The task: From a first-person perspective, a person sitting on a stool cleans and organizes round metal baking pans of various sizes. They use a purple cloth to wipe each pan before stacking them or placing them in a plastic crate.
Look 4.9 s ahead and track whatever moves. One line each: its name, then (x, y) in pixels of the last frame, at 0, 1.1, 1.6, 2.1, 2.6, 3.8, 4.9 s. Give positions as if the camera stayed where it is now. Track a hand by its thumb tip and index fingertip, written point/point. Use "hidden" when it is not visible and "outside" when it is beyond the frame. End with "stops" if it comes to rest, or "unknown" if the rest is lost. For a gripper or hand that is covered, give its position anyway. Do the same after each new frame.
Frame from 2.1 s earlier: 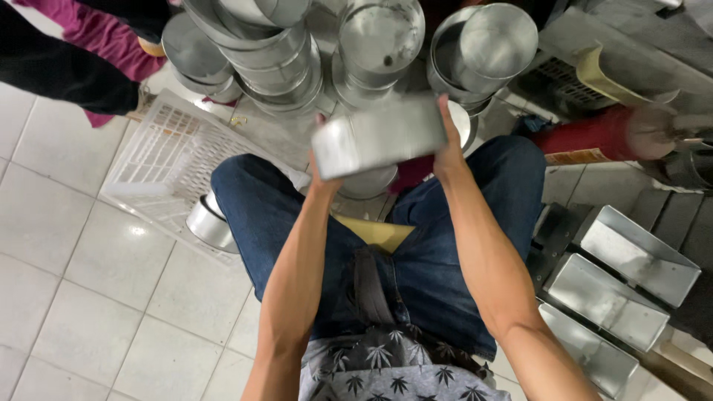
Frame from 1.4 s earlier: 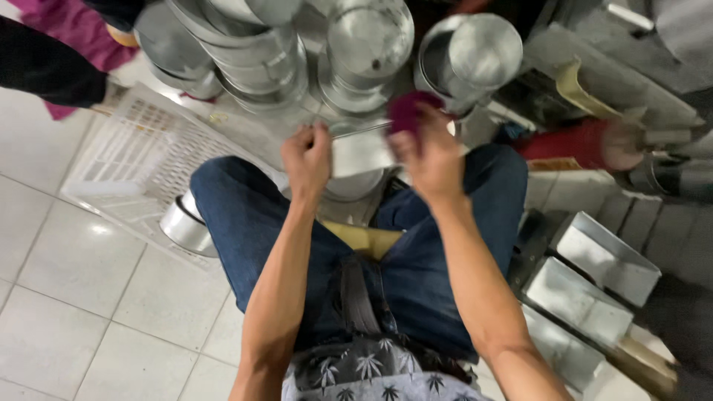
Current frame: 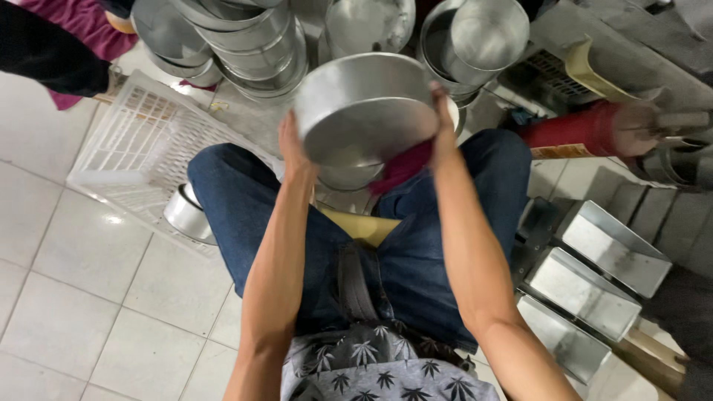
wide round metal baking pan: (365, 111) (352, 153) (364, 115) (354, 104) (363, 126) (364, 122) (377, 128)
purple wiping cloth: (405, 167) (379, 113) (414, 158) (466, 98) (328, 74) (426, 112) (349, 125)
left hand: (290, 106)/(309, 107) (330, 121)/(333, 149) (304, 108)/(321, 126) (284, 110)/(313, 110) (297, 112)/(314, 105) (281, 103)/(304, 101) (327, 126)/(329, 87)
right hand: (428, 79)/(417, 93) (345, 143)/(353, 141) (421, 91)/(416, 95) (519, 84)/(495, 61) (325, 109)/(330, 90) (425, 119)/(421, 114) (348, 157)/(332, 143)

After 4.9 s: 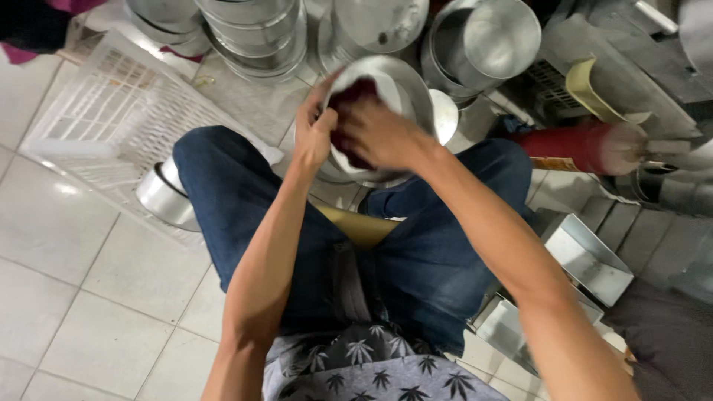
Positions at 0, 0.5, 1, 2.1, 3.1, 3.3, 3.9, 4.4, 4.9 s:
wide round metal baking pan: (379, 118) (364, 102) (351, 129) (337, 140) stops
purple wiping cloth: (354, 114) (363, 143) (491, 80) (568, 100) (564, 102) (559, 85) (421, 100) (394, 98) (371, 122)
small deep round metal baking pan: (500, 39) (500, 39) (500, 39) (500, 39) (488, 26) (431, 21) (373, 124) (387, 128) (367, 118)
left hand: (335, 114)/(338, 72) (323, 117)/(313, 71) (327, 137)/(321, 119) (364, 128)/(364, 129) (441, 28)/(433, 39) (381, 37)/(357, 27) (354, 112)/(343, 87) (360, 117)/(358, 86) (349, 103)/(350, 82)
right hand: (350, 148)/(334, 131) (375, 133)/(365, 128) (523, 81)/(512, 77) (610, 119)/(587, 87) (602, 119)/(586, 85) (600, 103)/(573, 73) (451, 81)/(444, 74) (375, 137)/(376, 108) (375, 136)/(398, 144)

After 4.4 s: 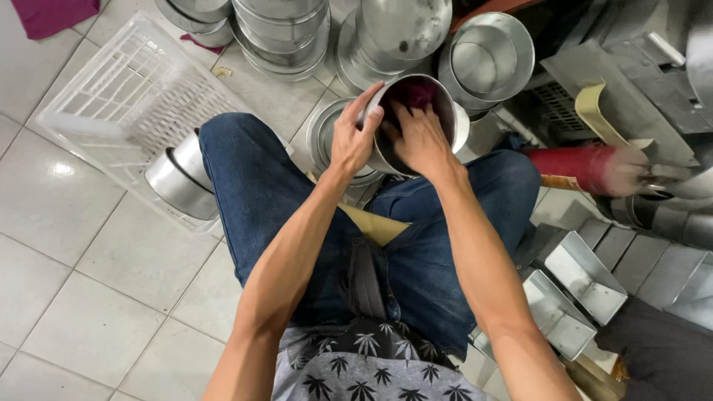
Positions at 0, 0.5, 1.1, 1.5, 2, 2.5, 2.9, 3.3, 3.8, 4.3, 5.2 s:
purple wiping cloth: (412, 100) (390, 120) (395, 112) (388, 133) (389, 139) (390, 145) (392, 136) (398, 109) (376, 131) (400, 125) (389, 111)
small deep round metal baking pan: (410, 125) (398, 111) (393, 100) (386, 126) (388, 138) (393, 137) (399, 123) (412, 97) (393, 130) (422, 127) (396, 116)
left hand: (382, 113)/(382, 83) (373, 98)/(373, 79) (310, 78)/(300, 53) (234, 166)/(226, 144) (249, 175)/(248, 174) (243, 167)/(242, 161) (211, 91)/(215, 83) (400, 107)/(372, 63) (381, 116)/(368, 85) (398, 122)/(395, 95) (367, 96)/(371, 77)
right hand: (390, 136)/(393, 109) (394, 133)/(413, 144) (370, 154)/(387, 137) (362, 168)/(383, 156) (367, 174)/(384, 164) (367, 176)/(385, 168) (367, 169)/(374, 162) (365, 158)/(369, 148) (369, 161)/(373, 136) (390, 117)/(393, 110) (383, 138)/(395, 137)

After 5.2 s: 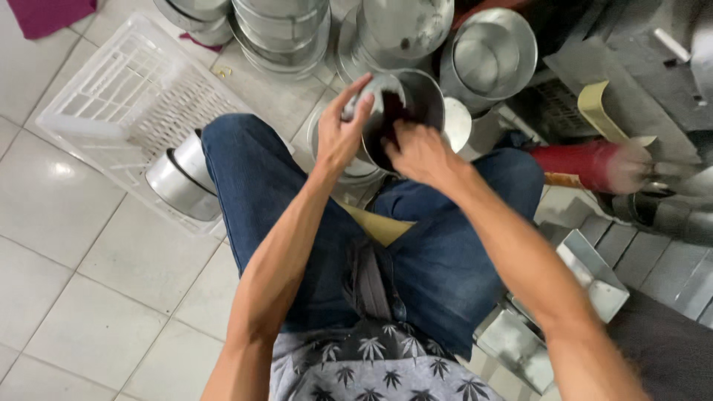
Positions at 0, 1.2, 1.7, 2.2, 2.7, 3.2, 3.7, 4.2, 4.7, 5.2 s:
purple wiping cloth: (391, 115) (380, 111) (391, 146) (467, 65) (405, 87) (391, 79) (372, 155) (345, 86) (340, 103) (360, 132)
small deep round metal baking pan: (399, 120) (396, 150) (391, 97) (376, 88) (399, 108) (391, 97) (395, 113) (395, 99) (389, 95) (382, 108)
left hand: (370, 102)/(373, 81) (367, 109)/(368, 131) (377, 104)/(369, 72) (362, 91)/(340, 54) (377, 113)/(373, 70) (361, 100)/(348, 65) (377, 122)/(368, 78) (338, 97)/(345, 58) (318, 97)/(335, 57) (358, 106)/(349, 59)
right hand: (385, 142)/(397, 140) (392, 141)/(376, 136) (390, 142)/(389, 128) (485, 89)/(509, 45) (382, 130)/(382, 96) (378, 118)/(387, 77) (366, 132)/(347, 136) (346, 89)/(348, 84) (349, 116)/(329, 97) (370, 158)/(360, 152)

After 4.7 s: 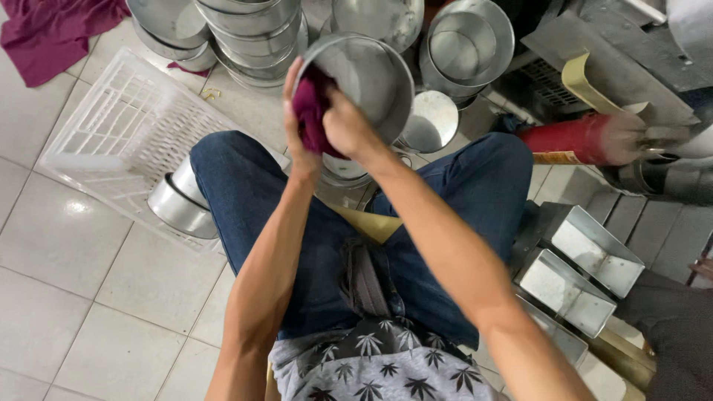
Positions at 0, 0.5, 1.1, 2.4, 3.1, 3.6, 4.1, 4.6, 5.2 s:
purple wiping cloth: (313, 109) (339, 136) (353, 115) (342, 130) (383, 140) (366, 126) (414, 153) (375, 98) (350, 99)
small deep round metal baking pan: (356, 95) (352, 109) (369, 152) (373, 166) (365, 127) (342, 96) (371, 169) (341, 128) (352, 131)
left hand: (286, 107)/(299, 66) (327, 110)/(314, 66) (342, 131)/(348, 135) (339, 134)/(353, 140) (329, 133)/(346, 83) (356, 132)/(340, 87) (348, 119)/(355, 114) (305, 92)/(298, 133) (307, 108)/(309, 144)
right hand: (322, 121)/(302, 105) (352, 159)/(343, 155) (376, 138)/(363, 141) (367, 152)/(354, 157) (376, 157)/(381, 161) (381, 49)/(348, 56) (382, 176)/(398, 168) (381, 121)/(377, 110) (347, 130)/(346, 114)

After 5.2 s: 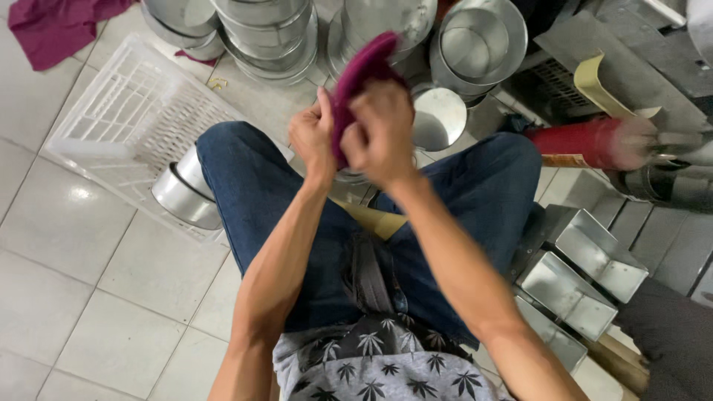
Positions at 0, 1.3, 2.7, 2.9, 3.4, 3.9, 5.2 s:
purple wiping cloth: (362, 89) (446, 122) (441, 121) (440, 123) (405, 118) (433, 125) (444, 124)
small deep round metal baking pan: (362, 123) (399, 133) (384, 120) (394, 133) (366, 133) (384, 131) (381, 129)
left hand: (317, 97)/(317, 134) (350, 103)/(357, 108) (331, 103)/(328, 114) (360, 108)/(363, 109) (328, 93)/(324, 133) (347, 103)/(347, 104) (319, 95)/(335, 87)
right hand: (358, 121)/(358, 104) (433, 112)/(446, 121) (446, 92)/(432, 97) (435, 104)/(435, 102) (399, 109)/(396, 83) (422, 108)/(428, 106) (444, 99)/(423, 102)

